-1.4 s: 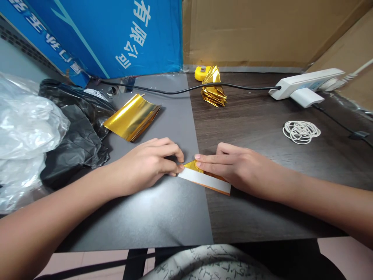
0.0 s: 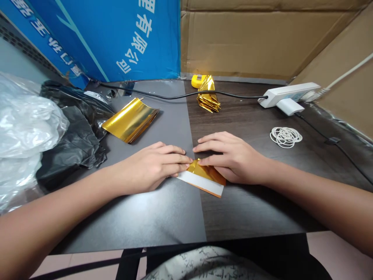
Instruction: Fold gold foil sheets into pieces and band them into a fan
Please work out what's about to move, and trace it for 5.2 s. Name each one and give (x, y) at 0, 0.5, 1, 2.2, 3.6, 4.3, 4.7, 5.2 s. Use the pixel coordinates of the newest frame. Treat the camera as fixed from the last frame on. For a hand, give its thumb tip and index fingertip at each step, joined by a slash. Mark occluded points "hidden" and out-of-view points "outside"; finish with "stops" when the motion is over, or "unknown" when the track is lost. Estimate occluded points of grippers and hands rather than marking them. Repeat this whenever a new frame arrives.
gold foil sheet with white backing: (203, 175) (199, 184) (198, 185) (204, 195) (197, 188) stops
left hand: (178, 171)/(190, 169) (182, 174)/(192, 161) (179, 166)/(182, 162) (209, 259)/(194, 246) (194, 197)/(186, 196) (190, 192)/(181, 195) (189, 190)/(177, 193) (188, 188)/(178, 193)
right hand: (210, 161)/(196, 163) (211, 182)/(195, 175) (209, 181)/(194, 176) (213, 210)/(217, 205) (202, 201)/(207, 204) (200, 196)/(212, 206) stops

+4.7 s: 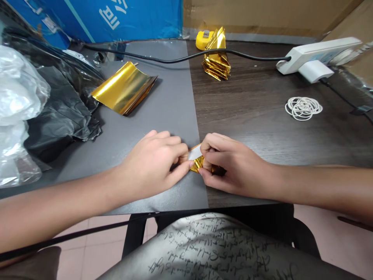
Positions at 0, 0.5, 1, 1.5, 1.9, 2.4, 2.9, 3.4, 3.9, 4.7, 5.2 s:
gold foil sheet with white backing: (197, 160) (197, 160) (197, 158) (195, 160) (203, 159) (205, 158) (197, 150) (199, 179) (197, 160) stops
left hand: (191, 162)/(178, 166) (190, 160)/(179, 166) (189, 163)/(179, 158) (187, 172)/(192, 168) (189, 177)/(189, 176) (185, 178)/(190, 173) (188, 188)/(188, 173) (203, 212)/(186, 211) (198, 185)/(194, 187) (193, 178)/(192, 181) (192, 178)/(191, 180)
right hand: (203, 167)/(216, 176) (202, 167)/(214, 175) (203, 168)/(207, 175) (202, 169)/(206, 176) (219, 182)/(202, 180) (223, 188)/(207, 182) (213, 171)/(208, 168) (208, 208)/(213, 200) (209, 186)/(205, 185) (217, 191)/(202, 191) (218, 190)/(201, 194)

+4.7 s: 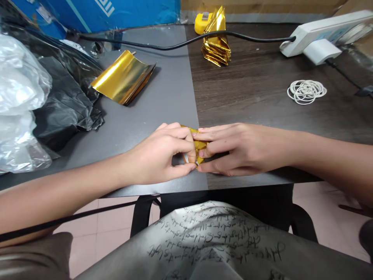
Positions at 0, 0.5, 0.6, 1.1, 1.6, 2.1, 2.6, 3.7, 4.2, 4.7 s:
left hand: (193, 163)/(191, 166) (191, 163)/(190, 165) (191, 163)/(190, 165) (192, 163)/(190, 164) (191, 158)/(186, 159) (187, 144)/(179, 145) (182, 143)/(179, 146) (189, 142)/(198, 129) (190, 145)/(200, 131) (190, 145)/(199, 133)
right hand: (215, 173)/(201, 175) (216, 172)/(200, 176) (215, 172)/(200, 177) (215, 173)/(198, 175) (214, 176)/(197, 172) (214, 175)/(195, 169) (223, 154)/(210, 146) (215, 132)/(204, 122) (218, 139)/(206, 134) (225, 139)/(211, 138)

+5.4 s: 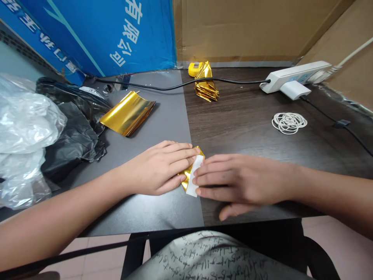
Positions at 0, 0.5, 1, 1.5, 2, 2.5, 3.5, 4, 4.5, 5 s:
gold foil sheet with white backing: (193, 170) (200, 195) (190, 176) (190, 178) (189, 178) (190, 176) (193, 175) (195, 176) (194, 176) (194, 179)
left hand: (186, 178)/(199, 163) (197, 209)/(205, 185) (191, 188)/(190, 172) (193, 190)/(191, 171) (192, 189)/(189, 172) (191, 188)/(190, 172) (196, 192)/(194, 170) (196, 193)/(195, 170) (196, 192)/(193, 170) (185, 193)/(198, 171)
right hand: (217, 217)/(199, 192) (210, 229)/(220, 230) (201, 199)/(203, 202) (197, 195)/(201, 198) (196, 194)/(199, 196) (200, 201)/(206, 200) (204, 201)/(208, 198) (218, 206)/(211, 198) (213, 213)/(208, 201) (217, 175)/(209, 173)

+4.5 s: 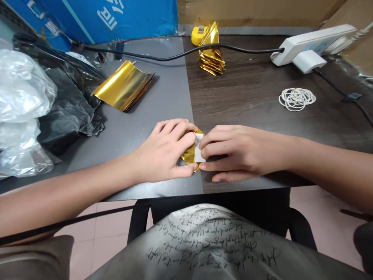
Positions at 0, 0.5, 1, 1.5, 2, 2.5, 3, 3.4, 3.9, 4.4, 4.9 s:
gold foil sheet with white backing: (194, 150) (195, 153) (196, 152) (202, 168) (203, 177) (204, 181) (206, 181) (206, 178) (205, 176) stops
left hand: (196, 165)/(193, 146) (185, 166)/(199, 146) (179, 163)/(184, 168) (184, 200)/(188, 178) (181, 197)/(185, 190) (181, 198)/(187, 194) (184, 192)/(186, 193) (187, 189)/(183, 190) (186, 182)/(180, 186) (187, 181)/(182, 186) (186, 178)/(181, 184)
right hand: (212, 181)/(207, 172) (217, 148)/(209, 147) (225, 157)/(217, 159) (230, 191)/(225, 181) (230, 194)/(226, 188) (231, 195)/(229, 195) (229, 188)/(230, 192) (227, 184)/(232, 187) (225, 179)/(229, 178) (225, 176)/(231, 178) (226, 173)/(230, 176)

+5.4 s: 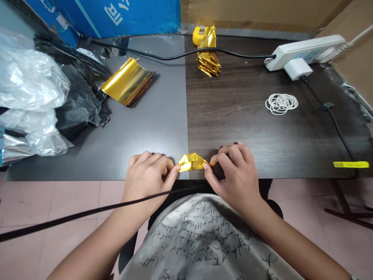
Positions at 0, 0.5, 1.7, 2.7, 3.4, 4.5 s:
gold foil sheet with white backing: (192, 163) (193, 163) (186, 86) (205, 55) (209, 54) (209, 56)
left hand: (176, 165)/(168, 174) (176, 164)/(176, 167) (178, 59)/(170, 83) (198, 56)/(206, 63) (200, 55)/(207, 59) (203, 59)/(209, 53)
right hand: (209, 163)/(213, 166) (212, 161)/(213, 165) (210, 88)/(208, 96) (213, 48)/(207, 56) stops

